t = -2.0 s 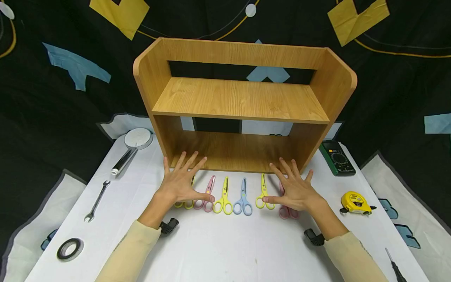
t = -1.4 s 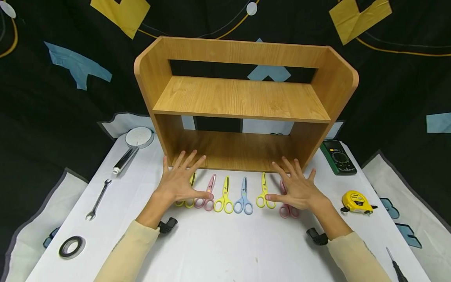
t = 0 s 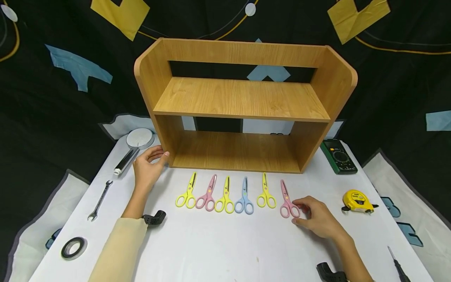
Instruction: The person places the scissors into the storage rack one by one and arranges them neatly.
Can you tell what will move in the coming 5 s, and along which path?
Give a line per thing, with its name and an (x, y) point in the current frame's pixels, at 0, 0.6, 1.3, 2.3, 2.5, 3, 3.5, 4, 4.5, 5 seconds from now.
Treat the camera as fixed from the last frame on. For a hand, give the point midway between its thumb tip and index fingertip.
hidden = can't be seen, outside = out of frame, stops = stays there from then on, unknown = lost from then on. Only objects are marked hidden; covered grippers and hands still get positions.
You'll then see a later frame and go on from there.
pink scissors: (288, 202) (287, 199) (251, 118) (182, 96) stops
right hand: (286, 210) (287, 202) (253, 127) (179, 98) (177, 102) (198, 107) (247, 150) (264, 190) (264, 200) (266, 200)

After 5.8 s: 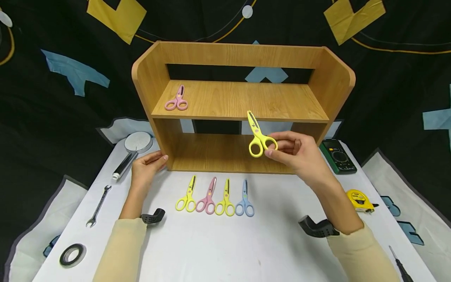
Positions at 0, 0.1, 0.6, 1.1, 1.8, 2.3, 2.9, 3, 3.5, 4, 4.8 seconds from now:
yellow scissors: (259, 136) (253, 123) (214, 96) (203, 99) stops
blue scissors: (245, 200) (245, 200) (245, 200) (245, 200) (245, 200) (245, 200) (245, 200) (245, 200) (245, 199) (249, 198) (247, 111)
right hand: (260, 145) (254, 132) (213, 101) (201, 104) (229, 114) (251, 158) (246, 196) (245, 198) (243, 208) (247, 201) (248, 122)

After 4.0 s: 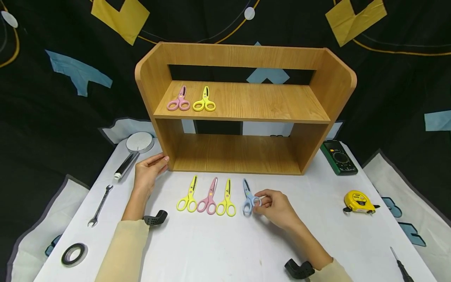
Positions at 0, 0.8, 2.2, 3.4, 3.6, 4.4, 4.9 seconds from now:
blue scissors: (250, 198) (249, 112) (228, 100) stops
yellow scissors: (228, 200) (228, 200) (228, 200) (228, 200) (228, 200) (231, 200) (243, 197)
right hand: (248, 202) (250, 123) (233, 105) (234, 193) (229, 198) (230, 206) (243, 200)

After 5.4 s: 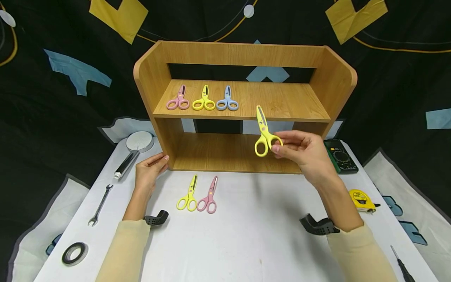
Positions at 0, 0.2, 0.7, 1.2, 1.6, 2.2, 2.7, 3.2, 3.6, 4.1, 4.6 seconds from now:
yellow scissors: (265, 134) (263, 108) (254, 94) (250, 98) stops
pink scissors: (210, 197) (210, 197) (210, 197) (210, 197) (210, 197) (210, 197) (210, 197) (211, 195) (216, 195) (229, 178) (272, 115)
right hand: (266, 143) (264, 116) (254, 99) (252, 104) (255, 113) (228, 176) (211, 198) (206, 205) (213, 201) (232, 185) (274, 125)

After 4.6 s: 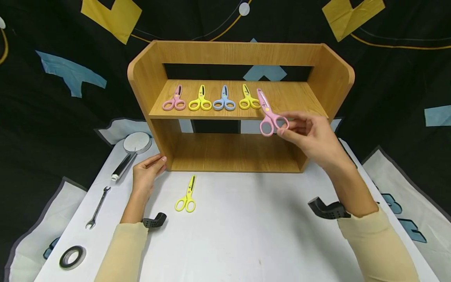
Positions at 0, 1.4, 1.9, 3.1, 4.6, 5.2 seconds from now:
pink scissors: (269, 114) (274, 99) stops
yellow scissors: (188, 195) (188, 195) (188, 195) (190, 195) (298, 91) (295, 99)
right hand: (271, 125) (272, 119) (224, 174) (186, 204) (300, 100) (297, 102)

